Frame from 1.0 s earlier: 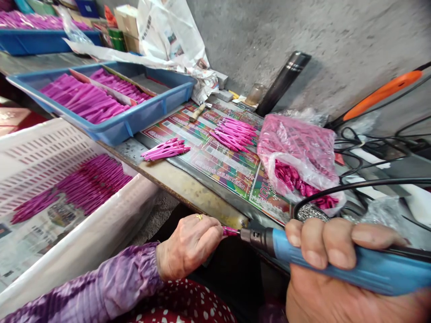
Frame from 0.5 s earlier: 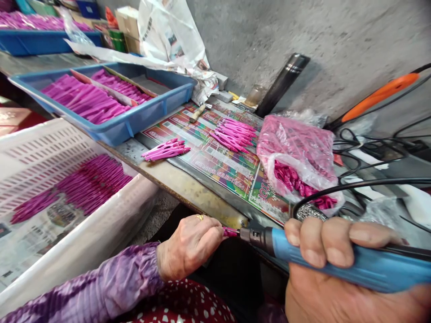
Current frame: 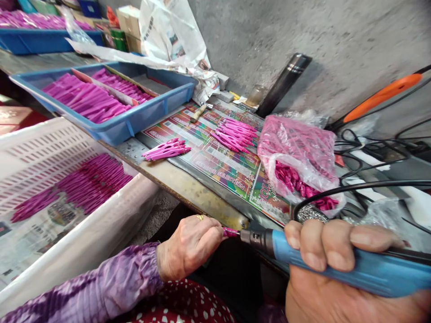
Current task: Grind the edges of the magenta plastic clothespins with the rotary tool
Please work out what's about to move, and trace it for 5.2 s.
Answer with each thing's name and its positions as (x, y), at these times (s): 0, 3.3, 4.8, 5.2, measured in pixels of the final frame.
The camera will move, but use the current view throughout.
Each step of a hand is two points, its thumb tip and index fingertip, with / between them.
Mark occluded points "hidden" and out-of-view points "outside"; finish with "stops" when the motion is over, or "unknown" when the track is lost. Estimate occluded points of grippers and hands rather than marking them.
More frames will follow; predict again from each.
blue rotary tool: (343, 262) (337, 260) hidden (355, 261)

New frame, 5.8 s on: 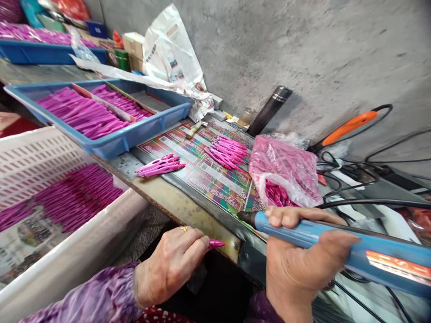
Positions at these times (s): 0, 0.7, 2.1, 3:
blue rotary tool: (330, 240) (323, 249) (331, 278) (330, 278)
magenta plastic clothespin: (213, 243) (216, 242) (223, 251) (221, 254)
left hand: (208, 250)/(210, 251) (211, 246)/(213, 249) (212, 258)/(222, 248) (211, 258)/(220, 256)
right hand: (364, 236)/(304, 221) outside/(323, 236) outside/(340, 260) outside/(337, 260)

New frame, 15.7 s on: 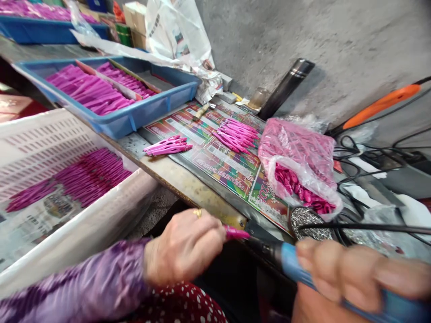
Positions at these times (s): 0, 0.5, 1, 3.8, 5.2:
blue rotary tool: hidden hidden (342, 285) (309, 177) (309, 177)
magenta plastic clothespin: (232, 233) (228, 239) (228, 242) hidden outside

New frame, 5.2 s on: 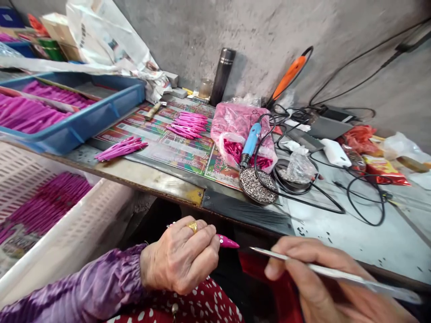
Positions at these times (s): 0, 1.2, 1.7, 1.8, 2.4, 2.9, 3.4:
magenta plastic clothespin: (224, 241) (212, 235) (206, 223) (205, 222) (205, 225) (204, 225) (201, 223)
slim metal tweezers: (333, 274) (256, 252) (248, 262) (249, 258) (252, 251) (252, 250) (263, 249)
left hand: (214, 246)/(220, 246) (205, 244)/(209, 243) (197, 233)/(205, 231) (196, 231)/(204, 230) (196, 231)/(203, 228) (194, 233)/(201, 228) (192, 228)/(200, 226)
right hand: (293, 252)/(291, 264) (226, 241)/(223, 247) (227, 245)/(219, 240) (227, 242)/(219, 241) (230, 236)/(224, 241) (228, 237)/(222, 241) (238, 233)/(232, 239)

